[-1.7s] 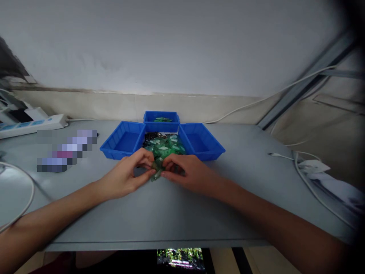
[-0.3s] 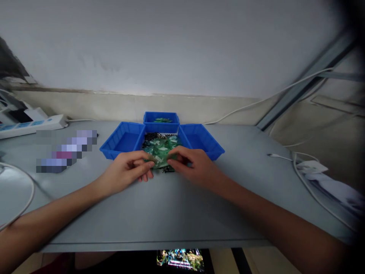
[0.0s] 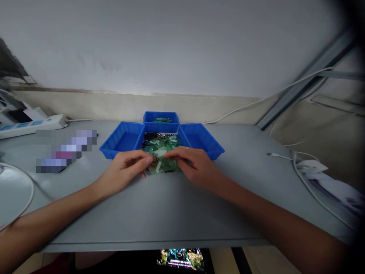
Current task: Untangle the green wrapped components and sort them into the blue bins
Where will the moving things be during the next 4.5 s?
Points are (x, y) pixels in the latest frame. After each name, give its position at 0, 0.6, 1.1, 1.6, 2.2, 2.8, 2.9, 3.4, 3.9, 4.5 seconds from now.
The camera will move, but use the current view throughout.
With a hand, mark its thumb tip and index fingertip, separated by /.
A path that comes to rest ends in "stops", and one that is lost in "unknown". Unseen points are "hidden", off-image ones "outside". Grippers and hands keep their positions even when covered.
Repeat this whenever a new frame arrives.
small green plastic bag: (160, 162) (162, 160) (158, 175) (161, 164) (159, 157) (164, 110) (159, 119) (163, 119) (163, 119) hidden
small green plastic bag: hidden hidden hidden hidden hidden hidden hidden (163, 155) (163, 153) (154, 168)
left hand: (153, 161)/(156, 163) (154, 166)/(153, 153) (157, 178)/(157, 179) (155, 165)/(155, 157) (154, 163)/(152, 161) (151, 181)/(153, 182) (151, 182)/(152, 184) (153, 183)/(154, 184) (160, 185)/(161, 183) (158, 173)/(153, 180)
right hand: (178, 159)/(164, 159) (178, 163)/(169, 167) (161, 187)/(165, 180) (165, 168)/(171, 176) (185, 163)/(164, 163) (177, 118)/(170, 117) (173, 121)/(166, 121) (168, 165)/(165, 154) (175, 156)/(169, 156) (164, 181)/(160, 171)

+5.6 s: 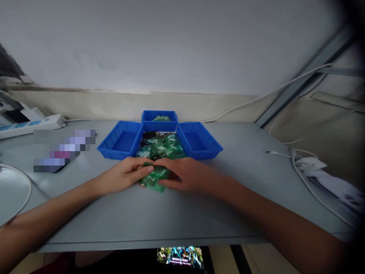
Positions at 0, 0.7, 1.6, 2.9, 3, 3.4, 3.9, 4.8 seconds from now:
left hand: (154, 169)/(159, 172) (155, 182)/(155, 185) (155, 184)/(152, 184) (154, 179)/(143, 186) (154, 179)/(145, 186) (153, 180)/(153, 183) (153, 179)/(154, 180) (153, 177)/(149, 181)
right hand: (161, 183)/(154, 166) (162, 187)/(164, 177) (166, 186)/(171, 180) (164, 190)/(174, 184) (164, 187)/(174, 184) (162, 188)/(173, 183) (164, 183)/(172, 182) (164, 183)/(173, 183)

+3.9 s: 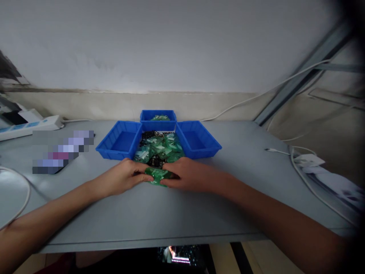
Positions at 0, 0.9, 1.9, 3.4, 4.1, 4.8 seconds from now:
small green plastic bag: (157, 176) (158, 177) (155, 168) (155, 170) (157, 171) (154, 162)
left hand: (152, 178)/(153, 179) (152, 176)/(148, 181) (151, 171)/(147, 175) (154, 176)/(144, 179) (153, 177)/(144, 180) (149, 168)/(143, 175)
right hand: (163, 183)/(171, 181) (163, 182)/(172, 182) (160, 176)/(168, 172) (163, 174)/(167, 171) (166, 178)/(178, 184) (159, 169)/(166, 182)

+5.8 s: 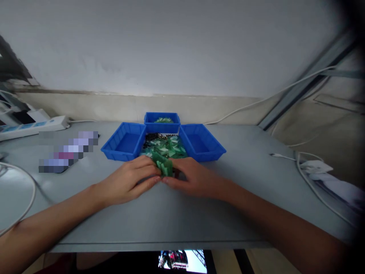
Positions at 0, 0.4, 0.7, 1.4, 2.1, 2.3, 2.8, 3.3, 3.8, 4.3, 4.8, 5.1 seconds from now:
left hand: (156, 179)/(162, 179) (154, 169)/(149, 174) (155, 171)/(151, 172) (160, 185)/(164, 182) (155, 172)/(146, 178) (155, 171)/(145, 178) (156, 179)/(153, 182) (156, 184)/(167, 179) (155, 171)/(150, 174) (155, 171)/(145, 178) (155, 173)/(145, 180) (155, 175)/(144, 181)
right hand: (164, 180)/(169, 179) (166, 171)/(164, 177) (167, 171)/(173, 178) (164, 176)/(171, 177) (169, 166)/(180, 170) (168, 165)/(180, 170) (166, 170)/(175, 172) (166, 178)/(169, 175) (172, 171)/(167, 169) (167, 169)/(173, 171) (167, 170)/(178, 173) (167, 167)/(181, 173)

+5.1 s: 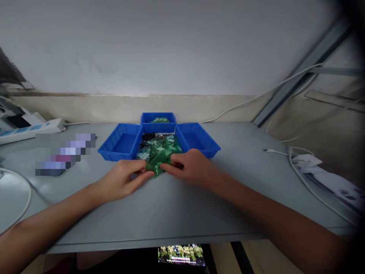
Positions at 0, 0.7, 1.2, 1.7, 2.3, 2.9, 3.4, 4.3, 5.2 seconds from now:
small green plastic bag: (157, 166) (159, 161) (158, 161) (158, 164) (164, 169) (162, 177) (164, 181) (162, 171) (159, 181)
left hand: (151, 174)/(141, 181) (152, 168)/(147, 165) (151, 171)/(146, 177) (153, 178)/(152, 181) (153, 175)/(155, 174) (154, 180)/(157, 181) (152, 183)/(162, 179) (149, 174)/(148, 181) (146, 180)/(159, 176)
right hand: (163, 166)/(177, 172) (164, 167)/(166, 175) (163, 165)/(167, 171) (162, 169)/(172, 171) (164, 176)/(167, 180) (164, 178)/(167, 179) (165, 173)/(162, 177) (169, 179)/(166, 168) (164, 172)/(166, 169)

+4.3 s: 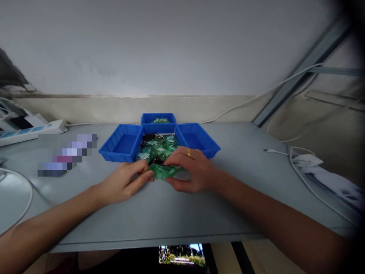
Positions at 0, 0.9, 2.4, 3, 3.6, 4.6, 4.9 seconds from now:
small green plastic bag: (162, 171) (160, 182) (157, 182) (158, 162) (157, 118) stops
small green plastic bag: hidden hidden hidden hidden hidden (155, 139) (157, 159)
left hand: (150, 175)/(148, 181) (146, 180)/(160, 177) (155, 188)/(152, 194) (154, 172)/(146, 186) (153, 188)/(144, 191) (152, 184)/(147, 188) (154, 177)/(145, 184)
right hand: (170, 180)/(166, 169) (165, 172)/(166, 170) (163, 183)/(163, 182) (168, 168)/(170, 165) (159, 119)/(166, 122) (164, 135)/(155, 133) (164, 153)/(157, 143)

